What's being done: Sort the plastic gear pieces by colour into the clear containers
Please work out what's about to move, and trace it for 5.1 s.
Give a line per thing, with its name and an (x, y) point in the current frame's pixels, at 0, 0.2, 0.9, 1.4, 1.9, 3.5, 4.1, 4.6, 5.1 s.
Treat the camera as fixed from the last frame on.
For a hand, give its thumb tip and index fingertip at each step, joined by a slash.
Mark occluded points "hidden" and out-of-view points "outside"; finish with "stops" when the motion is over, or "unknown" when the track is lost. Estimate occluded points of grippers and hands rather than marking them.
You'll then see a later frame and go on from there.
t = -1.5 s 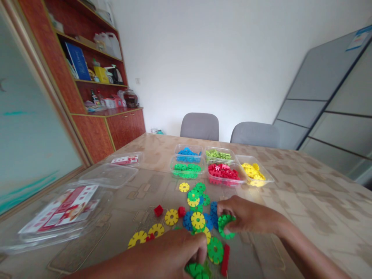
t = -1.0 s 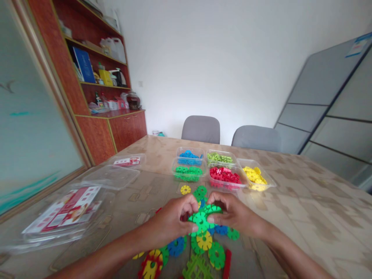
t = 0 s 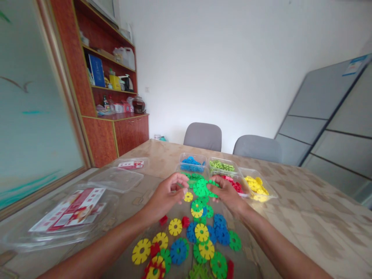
bunch of green gears: (205, 188) (194, 167) hidden hidden hidden hidden hidden hidden hidden
green gear: (199, 188) (191, 167) hidden hidden hidden hidden hidden hidden hidden
red stick piece: (230, 270) (230, 270) (230, 270) (230, 270) hidden outside (224, 262) (233, 208) hidden
red connector pieces: (148, 270) (148, 270) (148, 270) (148, 270) (148, 270) (181, 255) hidden hidden hidden
left hand: (189, 190)/(188, 183) (183, 186)/(183, 181) (191, 211)/(191, 211) (185, 233)/(191, 230) (166, 272)/(174, 248) (173, 269)/(179, 267) outside unknown
right hand: (204, 183)/(207, 185) (195, 164)/(198, 165) (221, 224)/(220, 229) (208, 248)/(201, 234) outside outside (226, 272)/(222, 273) (230, 211)/(231, 213) (242, 186)/(240, 189)

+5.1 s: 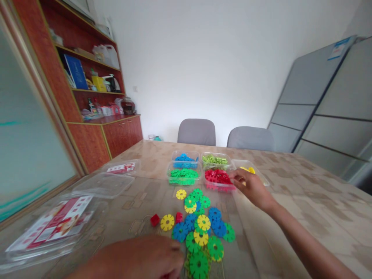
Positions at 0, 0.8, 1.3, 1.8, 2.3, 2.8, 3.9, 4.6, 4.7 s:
red cube piece: (155, 220) (155, 220) (155, 220) (155, 220) (156, 223) (158, 226) (159, 228) hidden hidden
yellow gear: (133, 254) (133, 254) (133, 254) (133, 254) (133, 254) (132, 257) (137, 252) (140, 251) hidden
blue gear: (219, 228) (219, 228) (219, 228) (219, 228) (223, 234) (223, 237) stops
right hand: (233, 179)/(231, 181) (233, 205)/(232, 210) (232, 207)/(233, 213) (219, 221)/(213, 213) (215, 219)/(218, 216) (236, 236)/(228, 225) (231, 234)/(224, 225) (220, 237)/(214, 239) (216, 234)/(209, 236)

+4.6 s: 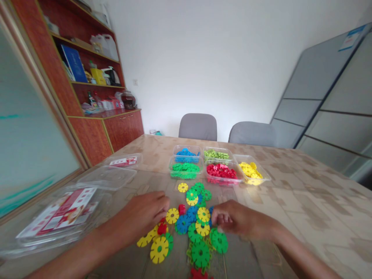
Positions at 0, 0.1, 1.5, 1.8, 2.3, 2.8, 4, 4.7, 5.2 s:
bunch of green gears: hidden hidden (221, 228) (222, 222) (222, 218) (211, 217) (212, 219) (222, 237) (214, 236)
small stack of green gears: hidden hidden (187, 241) (183, 236) (180, 238) (179, 239) hidden (181, 229) (175, 250)
yellow gear: (159, 250) (159, 250) (159, 250) (159, 250) (159, 259) (144, 270) stops
left hand: (166, 214)/(163, 218) (173, 215)/(171, 221) (192, 243)/(192, 245) (183, 240)/(181, 239) (178, 240)/(177, 241) (177, 242)/(175, 241) unknown
right hand: (221, 228)/(215, 230) (217, 225)/(211, 227) (220, 239)/(214, 236) (215, 230)/(212, 231) (219, 224)/(214, 226) (202, 223)/(200, 224) (214, 221)/(210, 219) (229, 237)/(223, 234) (219, 238)/(213, 230)

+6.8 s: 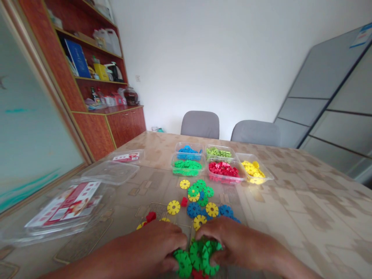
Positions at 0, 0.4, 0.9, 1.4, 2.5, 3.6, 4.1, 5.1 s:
bunch of green gears: (210, 254) (210, 254) (204, 255) (203, 253) (202, 255) (201, 234) (208, 209) (185, 162)
small stack of green gears: (183, 262) (184, 261) (178, 265) (183, 263) (185, 258) (192, 235) (201, 208) hidden
left hand: (174, 270)/(177, 264) (174, 268)/(177, 263) (170, 274)/(174, 268) (173, 268)/(177, 264) (175, 263)/(179, 257) (187, 239)/(186, 238) (184, 212)/(188, 209) (136, 235)/(154, 211)
right hand: (213, 270)/(202, 256) (215, 267)/(208, 255) (208, 273)/(195, 260) (206, 274)/(194, 253) (207, 274)/(192, 255) (200, 245)/(196, 231) (208, 215)/(209, 207) (226, 215)/(217, 198)

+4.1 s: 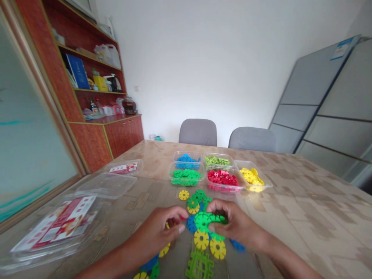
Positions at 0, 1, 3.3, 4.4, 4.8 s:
bunch of green gears: (208, 222) (184, 172) hidden hidden hidden
red gear: hidden hidden (210, 246) (216, 233) (229, 200)
blue gear: (238, 245) (236, 240) (227, 216) stops
left hand: (184, 227)/(188, 223) (133, 255)/(152, 226) outside (191, 241)/(193, 245) (189, 237)/(191, 240)
right hand: (209, 229)/(210, 220) (228, 228)/(218, 209) (216, 270)/(208, 255) (218, 234)/(209, 235) (234, 201)/(226, 199)

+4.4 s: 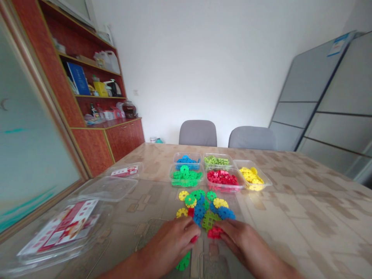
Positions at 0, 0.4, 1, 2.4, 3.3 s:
red gear: (215, 232) (227, 199) hidden hidden hidden
lime green lattice square: (210, 221) (210, 221) (210, 221) (219, 239) (224, 252)
red cube piece: (191, 212) (191, 212) (191, 212) (191, 212) (187, 231)
small red piece: (194, 239) (194, 237) (196, 213) hidden hidden
blue gear: (226, 214) (226, 214) (226, 214) hidden (223, 231)
left hand: (191, 241)/(194, 245) (189, 237)/(192, 240) (196, 217)/(200, 212) (190, 207)/(194, 201) (192, 207)/(198, 203)
right hand: (217, 233)/(209, 234) (232, 200)/(224, 198) (239, 180)/(235, 182) (208, 211)/(202, 209) (211, 203)/(207, 206)

